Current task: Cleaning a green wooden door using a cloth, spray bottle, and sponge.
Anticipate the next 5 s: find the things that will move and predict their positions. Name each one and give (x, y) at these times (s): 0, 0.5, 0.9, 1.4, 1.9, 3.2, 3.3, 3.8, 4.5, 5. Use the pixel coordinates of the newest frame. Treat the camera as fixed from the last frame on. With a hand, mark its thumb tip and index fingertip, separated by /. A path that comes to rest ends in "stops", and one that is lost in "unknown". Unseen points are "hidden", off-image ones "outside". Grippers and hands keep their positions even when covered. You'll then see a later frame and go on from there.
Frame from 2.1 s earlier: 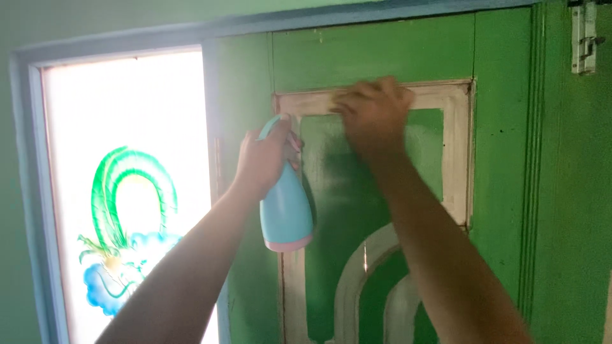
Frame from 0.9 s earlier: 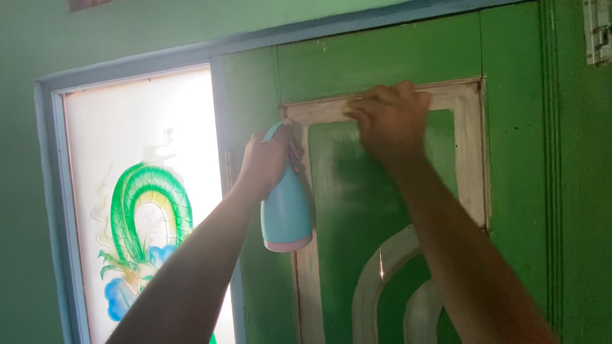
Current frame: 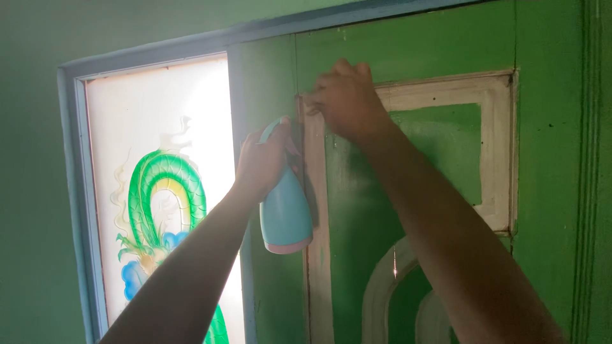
blue spray bottle with pink trigger: (285, 199) (282, 209) (280, 210) (273, 217) (276, 219) (274, 226) (274, 229) (271, 227) stops
small yellow sponge: (312, 104) (308, 114) (306, 110) (306, 135) (300, 135) (306, 174) (307, 160) (304, 139) (310, 164) (311, 131)
left hand: (285, 118)/(292, 150) (286, 132)/(294, 153) (282, 138)/(290, 163) (278, 147)/(288, 157) (280, 150)/(291, 164) (277, 160)/(289, 167) (277, 161)/(289, 162) (275, 157)/(287, 160) (277, 156)/(289, 156) (282, 154)/(292, 164)
right hand: (316, 112)/(312, 116) (315, 122)/(310, 122) (314, 120)/(308, 119) (314, 134)/(307, 135) (301, 132)/(302, 129) (306, 170)/(311, 173) (306, 156)/(310, 156) (314, 146)/(317, 144) (315, 162)/(317, 161) (319, 144)/(318, 143)

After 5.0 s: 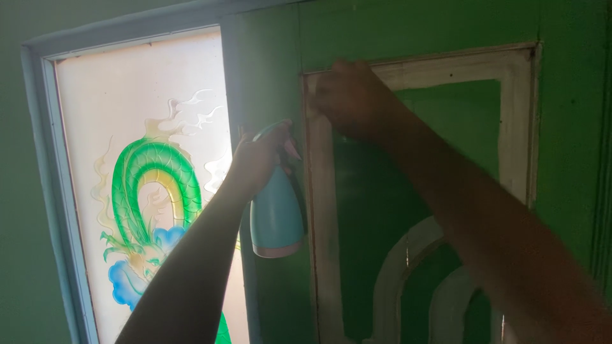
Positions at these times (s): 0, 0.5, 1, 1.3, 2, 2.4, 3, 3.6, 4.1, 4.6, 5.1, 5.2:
blue spray bottle with pink trigger: (275, 200) (276, 193) (270, 188) (282, 181) (310, 153) (312, 154) (323, 145) (324, 143) (330, 140) (327, 142) (323, 145) (315, 141)
small yellow sponge: (315, 98) (310, 82) (302, 101) (308, 89) (327, 78) (327, 91) (329, 57) (332, 76) (334, 51) (338, 58) (335, 63) (329, 70)
left hand: (285, 123)/(294, 135) (285, 118)/(292, 138) (280, 119)/(284, 126) (289, 115)/(297, 119) (311, 93)/(323, 92) (312, 110)/(326, 94) (319, 98)/(334, 82) (324, 90)/(336, 77) (321, 95)/(338, 70) (320, 100)/(337, 76) (322, 87)/(334, 84) (313, 79)/(327, 85)
right hand: (323, 113)/(322, 112) (319, 94)/(314, 96) (316, 107)/(307, 110) (320, 97)/(314, 98) (330, 89)/(328, 87) (335, 91)/(334, 93) (337, 65)/(334, 61) (338, 79)/(334, 76) (342, 56)/(337, 52) (346, 67)/(340, 62) (342, 68)/(336, 65) (335, 76)/(331, 71)

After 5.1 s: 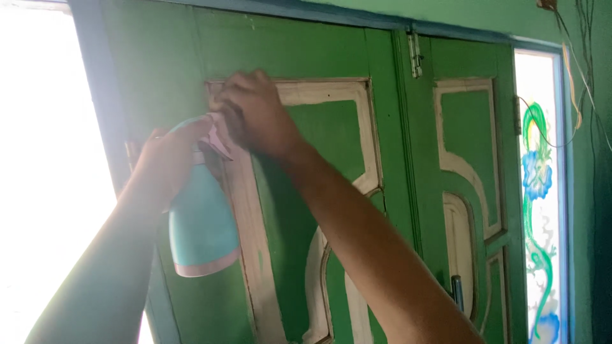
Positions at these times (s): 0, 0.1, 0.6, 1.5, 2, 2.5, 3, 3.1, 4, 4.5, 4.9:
blue spray bottle with pink trigger: (201, 204) (193, 200) (191, 214) (257, 200) (310, 189) (307, 203) (314, 204) (314, 207) (317, 224) (314, 236) (312, 252)
small yellow sponge: (218, 101) (211, 109) (214, 100) (293, 102) (328, 100) (334, 131) (332, 124) (334, 103) (350, 107) (327, 152) (331, 182)
left hand: (201, 128)/(208, 126) (194, 117)/(203, 126) (195, 135)/(211, 128) (264, 113)/(266, 124) (316, 112)/(315, 129) (320, 125)/(313, 143) (330, 125)/(319, 144) (328, 128)/(318, 148) (328, 144)/(308, 158) (325, 150)/(315, 171) (313, 167)/(309, 181)
right hand: (227, 109)/(220, 105) (220, 117)/(216, 110) (233, 104)/(223, 94) (293, 104)/(293, 103) (333, 104)/(334, 103) (338, 133)/(335, 133) (335, 124)/(337, 126) (338, 113)/(339, 113) (351, 116)/(356, 106) (329, 162)/(330, 160) (335, 193)/(331, 182)

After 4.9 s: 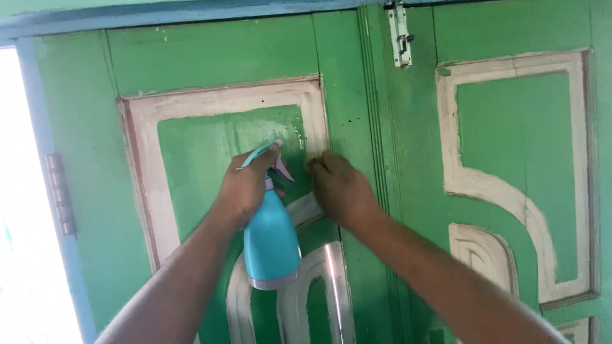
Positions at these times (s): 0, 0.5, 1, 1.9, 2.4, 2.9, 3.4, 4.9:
blue spray bottle with pink trigger: (271, 226) (262, 227) (254, 225) (247, 233) (232, 232) (216, 232) (210, 239) (205, 256)
small yellow sponge: (313, 161) (308, 161) (295, 157) (286, 136) (254, 163) (252, 170) (248, 135) (246, 168)
left hand: (272, 146)/(282, 160) (262, 149)/(272, 159) (253, 142)/(263, 155) (248, 154)/(258, 170) (233, 149)/(243, 168) (222, 148)/(231, 167) (219, 153)/(226, 174) (207, 177)/(227, 186)
right hand: (317, 173)/(310, 162) (310, 167)/(308, 161) (300, 165)/(290, 156) (297, 145)/(290, 137) (271, 165)/(264, 156) (265, 172)/(255, 168) (258, 153)/(246, 146) (264, 169)/(262, 166)

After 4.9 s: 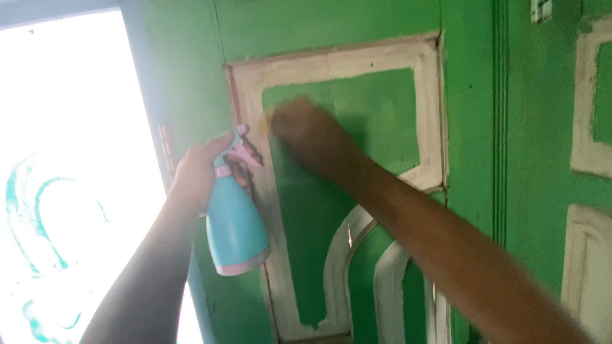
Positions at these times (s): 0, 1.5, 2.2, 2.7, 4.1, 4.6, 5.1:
blue spray bottle with pink trigger: (232, 211) (245, 204) (239, 198) (239, 191) (248, 194) stops
small yellow sponge: (267, 124) (249, 90) (247, 107) (249, 94) (250, 110) (257, 125) (262, 124)
left hand: (228, 135)/(250, 144) (226, 127)/(246, 125) (217, 121)/(236, 114) (213, 116)/(232, 111) (217, 120)/(239, 113) stops
right hand: (285, 125)/(283, 122) (260, 100)/(254, 103) (262, 109)/(260, 107) (254, 106)/(249, 98) (263, 114)/(260, 111) (263, 135)/(265, 134) (264, 132)/(268, 130)

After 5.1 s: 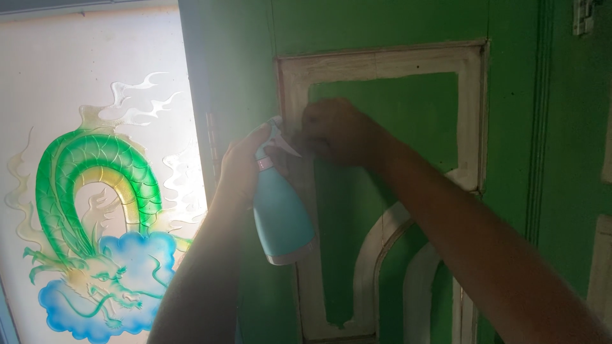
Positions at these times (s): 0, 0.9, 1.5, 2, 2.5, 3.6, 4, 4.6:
blue spray bottle with pink trigger: (279, 202) (275, 207) (275, 205) (283, 203) (287, 205) (274, 202) (289, 211) (296, 228)
small yellow sponge: (299, 134) (305, 86) (303, 113) (294, 124) (289, 72) (433, 48) (334, 104) (317, 131)
left hand: (262, 126)/(279, 125) (263, 131)/(279, 130) (266, 130)/(281, 128) (265, 127)/(280, 126) (271, 127)/(288, 138) (262, 124)/(278, 121) (279, 129)/(294, 138) (295, 138)/(311, 165)
right hand: (301, 141)/(304, 140) (311, 109)/(307, 102) (313, 126)/(314, 120) (298, 131)/(303, 129) (291, 76)/(291, 69) (438, 52)/(443, 49) (348, 102)/(348, 105) (324, 145)/(319, 133)

